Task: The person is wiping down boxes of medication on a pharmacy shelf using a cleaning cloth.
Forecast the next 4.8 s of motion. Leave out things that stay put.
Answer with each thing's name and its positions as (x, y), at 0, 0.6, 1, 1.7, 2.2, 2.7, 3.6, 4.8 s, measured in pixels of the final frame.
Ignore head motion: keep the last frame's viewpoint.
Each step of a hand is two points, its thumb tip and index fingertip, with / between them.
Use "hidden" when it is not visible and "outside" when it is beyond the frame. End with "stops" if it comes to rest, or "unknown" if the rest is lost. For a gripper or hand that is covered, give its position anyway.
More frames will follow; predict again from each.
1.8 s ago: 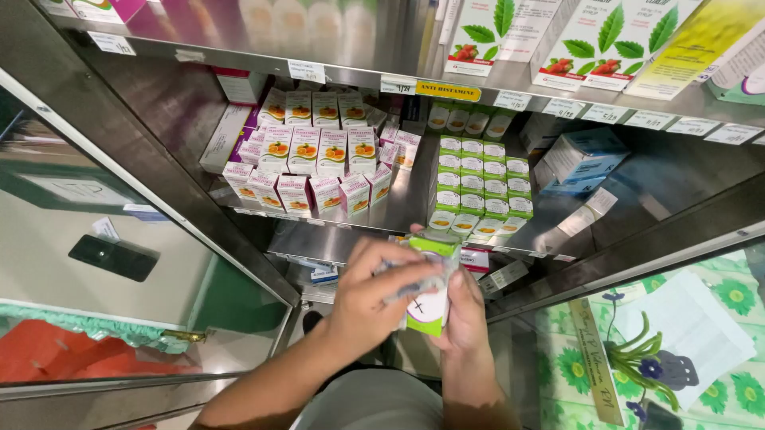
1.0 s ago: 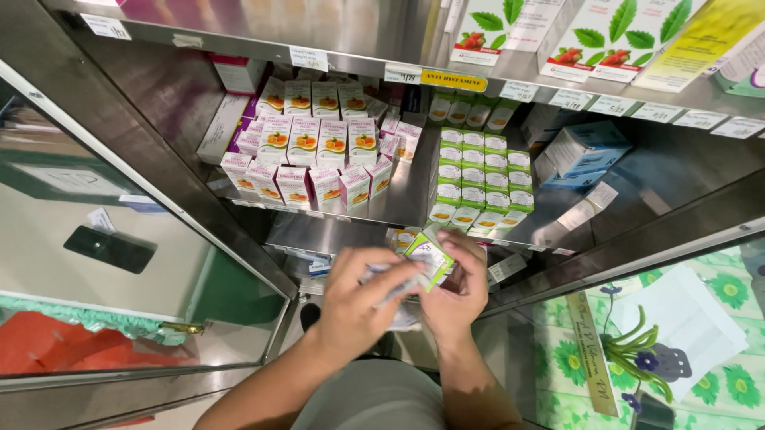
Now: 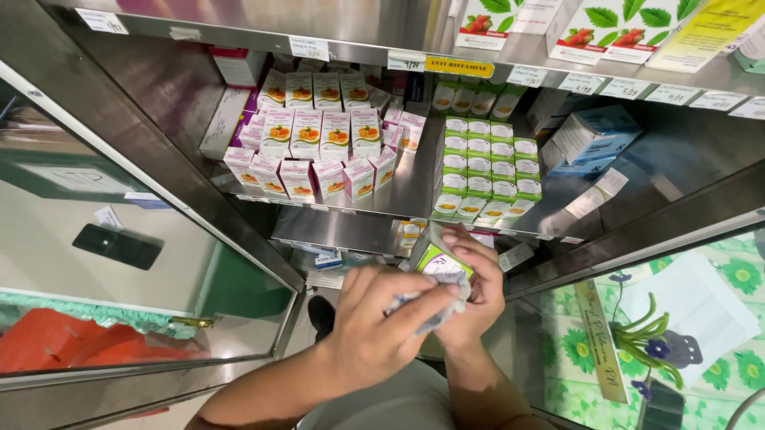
grey patterned cleaning cloth: (433, 303) (412, 263) (452, 260) (443, 243) (449, 234) (445, 236) (271, 126) outside
green and white medicine box: (440, 263) (424, 280) (498, 239) (531, 211) (527, 215) (518, 205) stops
left hand: (431, 297)/(453, 290) (412, 264)/(430, 249) (456, 260)/(463, 249) (452, 230)/(452, 222) (459, 223)/(461, 213) (458, 226)/(458, 216) (271, 77)/(270, 63) outside
right hand: (438, 272)/(458, 255) (398, 274)/(421, 244) (488, 242)/(521, 233) (510, 213)/(549, 209) (523, 229)/(545, 210) (514, 222)/(533, 202) (348, 61)/(346, 26) outside

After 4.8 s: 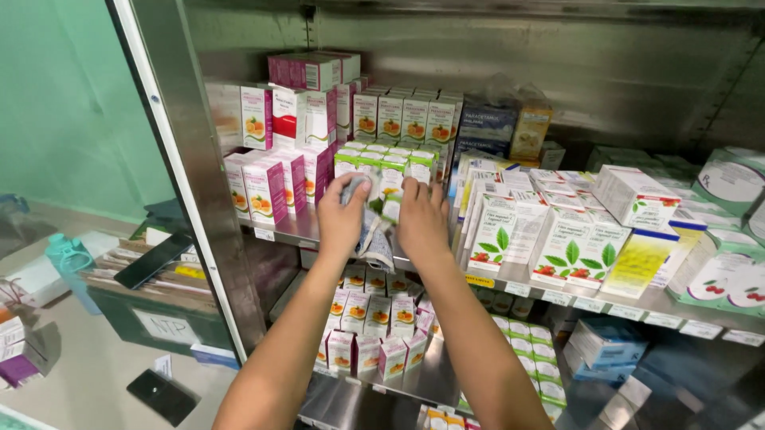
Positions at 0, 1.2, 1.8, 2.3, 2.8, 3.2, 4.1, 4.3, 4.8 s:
grey patterned cleaning cloth: (373, 233) (426, 407) (437, 418) (432, 423) (448, 409) (446, 423) outside outside outside
green and white medicine box: (392, 197) outside outside outside outside outside outside outside outside
left hand: (369, 183)/(362, 174) (433, 416)/(435, 393) outside/(449, 412) outside/(453, 419) (456, 419)/(467, 405) outside/(467, 423) outside outside outside
right hand: (402, 224)/(405, 192) (462, 423)/(448, 375) (461, 428)/(452, 393) (466, 428)/(456, 395) outside/(468, 397) outside/(459, 398) (500, 429)/(473, 399) outside/(462, 398) outside/(449, 396)

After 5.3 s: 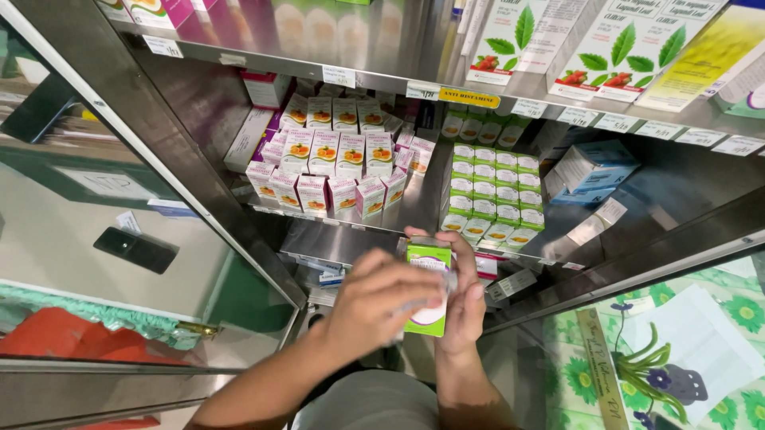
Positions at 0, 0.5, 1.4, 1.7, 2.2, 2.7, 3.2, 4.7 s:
grey patterned cleaning cloth: (428, 287) (429, 313) (438, 319) (428, 262) (423, 265) (423, 266) (423, 273) (446, 291)
green and white medicine box: (428, 289) (431, 287) (431, 283) (426, 295) (423, 295) (422, 293) (425, 291) (451, 284)
left hand: (435, 297)/(441, 293) (436, 317)/(442, 311) (436, 329)/(445, 324) (434, 274)/(443, 268) (431, 275)/(435, 264) (428, 282)/(434, 273) (440, 279)/(440, 271) (450, 295)/(458, 295)
right hand: (475, 287)/(436, 240) (475, 285)/(445, 243) (483, 285)/(448, 236) (479, 291)/(439, 240) (467, 281)/(436, 241) (460, 280)/(427, 245) (471, 277)/(435, 235) (490, 276)/(463, 237)

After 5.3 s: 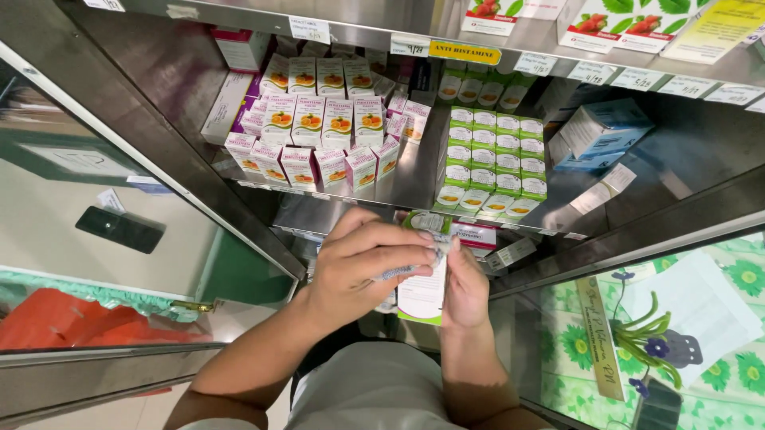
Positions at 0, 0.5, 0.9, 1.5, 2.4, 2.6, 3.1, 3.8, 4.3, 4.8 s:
grey patterned cleaning cloth: (412, 260) (416, 250) (417, 265) (428, 272) (430, 260) (438, 309) (437, 305) (416, 245) (425, 248) (388, 256)
green and white medicine box: (423, 272) (432, 269) (438, 279) (435, 274) (428, 280) (439, 256) (443, 253) (419, 271) (423, 273) (431, 268)
left hand: (431, 264)/(435, 257) (430, 256)/(433, 244) (440, 275)/(441, 265) (442, 283)/(443, 273) (438, 273)/(445, 265) (444, 314)/(450, 307) (447, 309)/(454, 303) (426, 256)/(430, 244) (435, 261)/(436, 250) (411, 261)/(408, 251)
right hand: (457, 245)/(422, 233) (467, 243)/(458, 212) (465, 248)/(437, 215) (457, 245)/(428, 219) (458, 247)/(428, 218) (469, 236)/(436, 204) (472, 234)/(444, 202) (445, 239)/(416, 211) (445, 244)/(417, 215) (438, 276)/(436, 208)

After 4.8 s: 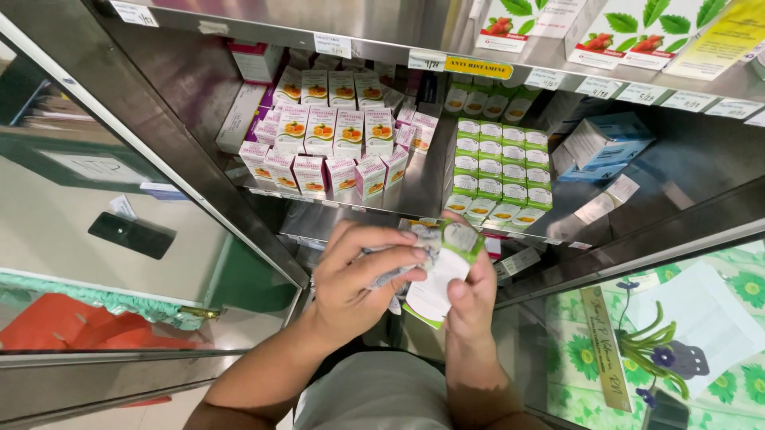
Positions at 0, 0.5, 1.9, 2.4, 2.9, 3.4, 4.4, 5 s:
grey patterned cleaning cloth: (404, 260) (434, 262) (422, 274) (416, 259) (419, 236) (433, 226) (434, 222) (437, 212)
green and white medicine box: (442, 275) (448, 283) (438, 295) (439, 275) (453, 209) (463, 207) (464, 201) (464, 190)
left hand: (426, 266)/(424, 256) (444, 277)/(455, 252) (438, 291)/(444, 274) (434, 271)/(434, 257) (435, 243)/(430, 210) (444, 227)/(445, 204) (451, 221)/(448, 195) (451, 210)/(447, 185)
right hand: (450, 282)/(446, 217) (417, 294)/(459, 244) (466, 266)/(430, 249) (463, 252)/(436, 256) (442, 229)/(471, 214) (443, 222)/(476, 216) (460, 221)/(478, 206) (463, 211)/(471, 210)

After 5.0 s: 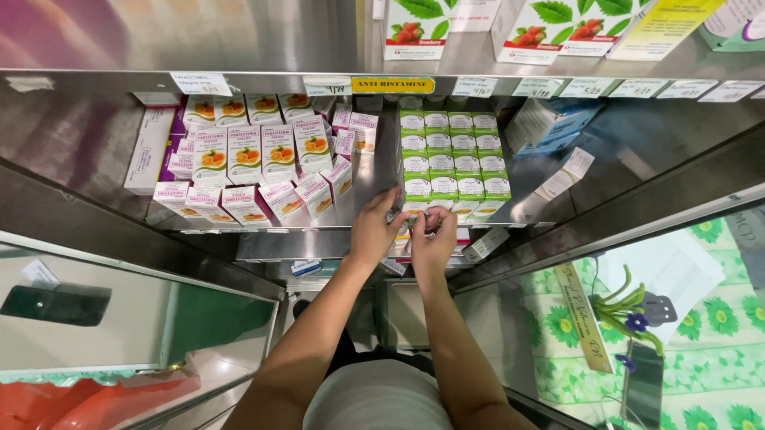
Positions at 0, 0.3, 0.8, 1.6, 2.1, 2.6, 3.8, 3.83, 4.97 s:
grey patterned cleaning cloth: (396, 220) (382, 219) (250, 232) outside outside (183, 295) (343, 328) (358, 336) (330, 276)
green and white medicine box: hidden hidden outside outside outside (304, 240) (356, 322) (359, 320) (359, 291)
left hand: (410, 215)/(401, 188) (401, 216)/(389, 191) (216, 168)/(223, 143) outside outside (14, 272)/(73, 204) (363, 323)/(369, 315) (365, 329)/(371, 322) unknown
right hand: (423, 214)/(431, 212) (416, 209)/(424, 209) (223, 135)/(232, 111) outside outside (321, 220)/(393, 118) (410, 283)/(375, 243) (415, 282)/(376, 241) (389, 257)/(376, 215)

